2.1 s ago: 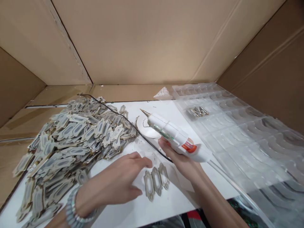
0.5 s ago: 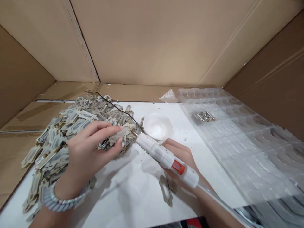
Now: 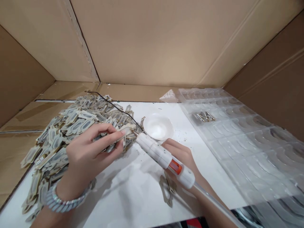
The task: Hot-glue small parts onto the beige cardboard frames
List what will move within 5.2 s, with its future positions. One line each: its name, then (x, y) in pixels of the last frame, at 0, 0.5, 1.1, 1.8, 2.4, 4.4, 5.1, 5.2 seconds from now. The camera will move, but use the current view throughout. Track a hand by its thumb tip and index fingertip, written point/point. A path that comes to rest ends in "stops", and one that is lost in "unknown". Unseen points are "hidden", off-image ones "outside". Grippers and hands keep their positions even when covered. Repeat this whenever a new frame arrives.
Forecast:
white hot glue gun: (162, 158) (161, 157) (160, 156) (161, 156) (162, 156) (172, 152) (169, 160) (168, 159)
beige cardboard frame: (122, 132) (121, 133) (122, 133) (122, 133) (122, 132) (149, 172) (116, 136) (116, 136)
left hand: (119, 137)/(125, 136) (119, 138)/(124, 138) (120, 139)/(123, 137) (119, 138)/(125, 137) (118, 138)/(124, 137) (145, 166)/(154, 163) (123, 139)/(114, 130) (123, 141)/(115, 132)
right hand: (163, 155)/(165, 164) (163, 156)/(165, 164) (162, 155)/(164, 163) (162, 155)/(167, 164) (164, 155)/(169, 163) (154, 165)/(151, 162) (157, 162)/(166, 168) (157, 163)/(165, 167)

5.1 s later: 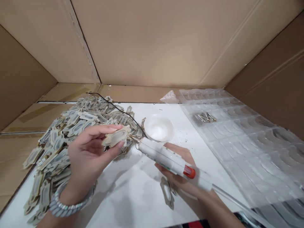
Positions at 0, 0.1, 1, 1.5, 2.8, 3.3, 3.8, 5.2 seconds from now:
white hot glue gun: (170, 161) (169, 160) (167, 159) (168, 159) hidden (181, 143) hidden (162, 157)
beige cardboard frame: (167, 193) (167, 193) (167, 193) (167, 193) (167, 193) (167, 191) (148, 158) (121, 134)
left hand: (124, 141)/(115, 132) (124, 142)/(116, 133) (127, 142)/(120, 133) (123, 142)/(119, 134) (145, 168)/(151, 164) (161, 188)/(163, 184) (142, 159)/(149, 157) (125, 141)/(127, 140)

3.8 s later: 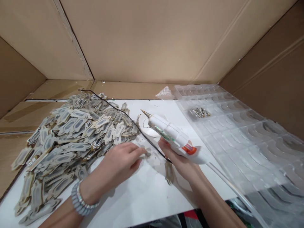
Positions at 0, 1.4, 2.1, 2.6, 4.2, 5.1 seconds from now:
beige cardboard frame: (142, 154) (113, 131) (113, 131) (113, 131) (142, 159) (112, 137)
left hand: (137, 156)/(144, 154) (118, 139)/(120, 137) (117, 138)/(119, 136) (117, 137)/(120, 137) (139, 152)/(144, 151) (118, 138)/(113, 128)

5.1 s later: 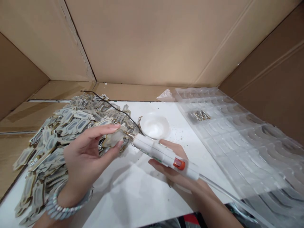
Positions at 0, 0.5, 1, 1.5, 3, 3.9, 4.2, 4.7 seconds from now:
white hot glue gun: (162, 155) (162, 155) (162, 154) (163, 154) (169, 143) (181, 136) stops
beige cardboard frame: (170, 182) (170, 182) (170, 182) (170, 182) (170, 182) hidden hidden (137, 143)
left hand: (121, 139)/(117, 129) (121, 141)/(118, 131) (121, 141)/(118, 131) (121, 141)/(117, 130) (119, 124)/(112, 110) (171, 184)/(177, 181) (165, 176)/(168, 174) (135, 147)/(142, 138)
right hand: (149, 160)/(162, 163) (151, 159)/(164, 163) (152, 160)/(165, 162) (151, 159)/(165, 162) (155, 146)/(169, 153) (162, 138)/(175, 153) (161, 139)/(174, 153) (162, 140)/(172, 150)

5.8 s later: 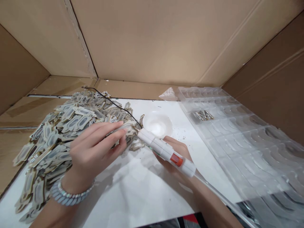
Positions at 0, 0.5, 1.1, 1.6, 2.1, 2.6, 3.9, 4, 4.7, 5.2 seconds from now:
white hot glue gun: (163, 151) (163, 151) (163, 150) (174, 140) (174, 140) (170, 147) (164, 150) stops
beige cardboard frame: (121, 129) (121, 128) (121, 128) (146, 141) (153, 153) (151, 163) (122, 132) stops
left hand: (121, 135)/(126, 134) (121, 135)/(129, 135) (120, 134)/(127, 134) (136, 146)/(138, 142) (144, 146)/(145, 145) (147, 150)/(157, 155) (127, 138)/(117, 126) (127, 138)/(118, 126) (128, 138)/(118, 128) (127, 138)/(116, 128)
right hand: (157, 153)/(166, 159) (159, 153)/(167, 160) (159, 154)/(168, 160) (158, 147)/(166, 150) (156, 158)/(153, 150) (157, 168)/(154, 161) (153, 156)/(165, 162) (153, 155)/(166, 161) stops

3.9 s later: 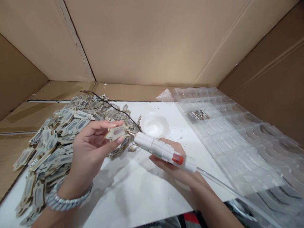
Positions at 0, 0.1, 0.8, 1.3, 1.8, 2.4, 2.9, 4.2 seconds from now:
white hot glue gun: (162, 150) (162, 150) (162, 151) (163, 150) (171, 139) (239, 131) (206, 142) (186, 135)
beige cardboard frame: (117, 132) (117, 132) (117, 134) (117, 133) (110, 127) hidden hidden hidden
left hand: (124, 139)/(114, 128) (124, 139)/(115, 128) (125, 139)/(115, 130) (124, 139)/(113, 130) (118, 131)/(104, 123) (101, 120)/(92, 109) (94, 121)/(84, 122) (107, 122)/(100, 120)
right hand: (150, 156)/(162, 161) (150, 155)/(162, 160) (151, 155)/(165, 160) (152, 155)/(165, 159) (156, 144)/(169, 150) (205, 132)/(203, 144) (199, 138)/(195, 140) (205, 113)/(206, 112)

